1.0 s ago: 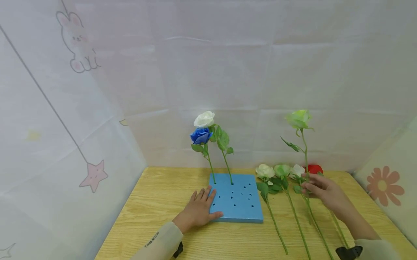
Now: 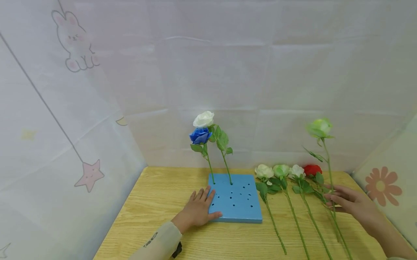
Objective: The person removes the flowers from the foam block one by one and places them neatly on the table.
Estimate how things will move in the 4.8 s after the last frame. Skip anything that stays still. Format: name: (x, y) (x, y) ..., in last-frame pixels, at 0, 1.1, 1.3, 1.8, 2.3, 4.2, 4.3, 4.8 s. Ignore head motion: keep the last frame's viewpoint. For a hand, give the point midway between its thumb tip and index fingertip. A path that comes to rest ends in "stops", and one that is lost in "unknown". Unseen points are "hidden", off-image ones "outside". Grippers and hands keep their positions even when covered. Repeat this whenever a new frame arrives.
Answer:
light green rose: (328, 162) (343, 172) (347, 175) (348, 178) (350, 182) (337, 191) stops
right hand: (323, 190) (342, 205) (346, 206) (349, 208) (350, 213) (346, 216) (346, 214) (326, 197)

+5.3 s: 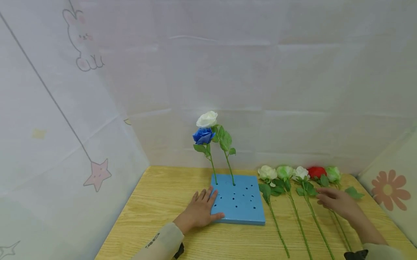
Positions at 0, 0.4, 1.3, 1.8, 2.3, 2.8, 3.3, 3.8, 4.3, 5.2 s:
right hand: (311, 192) (299, 186) (278, 177) (267, 175) (258, 172) (249, 169) (240, 166) (232, 164) (227, 162) (222, 163)

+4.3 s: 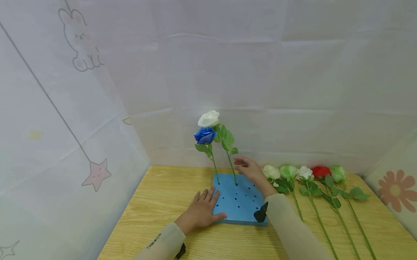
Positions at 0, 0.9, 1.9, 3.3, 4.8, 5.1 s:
large white rose: (225, 146) (226, 146) (232, 139) (252, 140) (288, 149) (295, 153)
right hand: (229, 162) (224, 163) (227, 158) (245, 163) (279, 176) (286, 180)

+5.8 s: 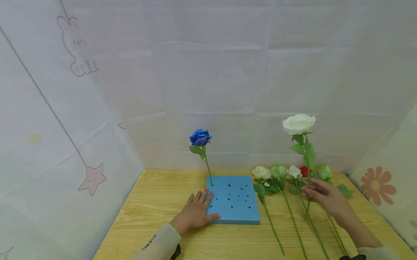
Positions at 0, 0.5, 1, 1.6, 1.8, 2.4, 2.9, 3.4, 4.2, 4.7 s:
large white rose: (306, 157) (322, 164) (339, 167) (351, 179) (353, 182) (359, 188) (362, 193) (364, 195) (362, 199) (353, 198)
right hand: (300, 184) (315, 188) (329, 193) (348, 200) (351, 202) (359, 208) (363, 212) (367, 213) (362, 218) (358, 217)

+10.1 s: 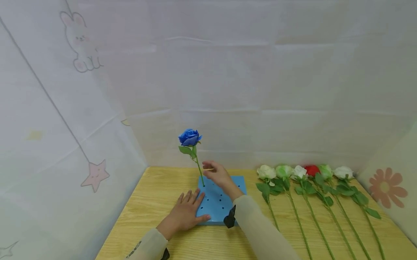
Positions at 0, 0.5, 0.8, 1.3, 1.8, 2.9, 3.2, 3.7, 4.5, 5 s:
blue rose: (194, 152) (194, 152) (191, 149) (193, 149) (193, 150) (196, 135) (201, 136) (211, 141) (229, 145) (241, 157)
right hand: (197, 167) (193, 167) (193, 168) (192, 172) (193, 172) (193, 160) (198, 161) (211, 166) (227, 171) (239, 179)

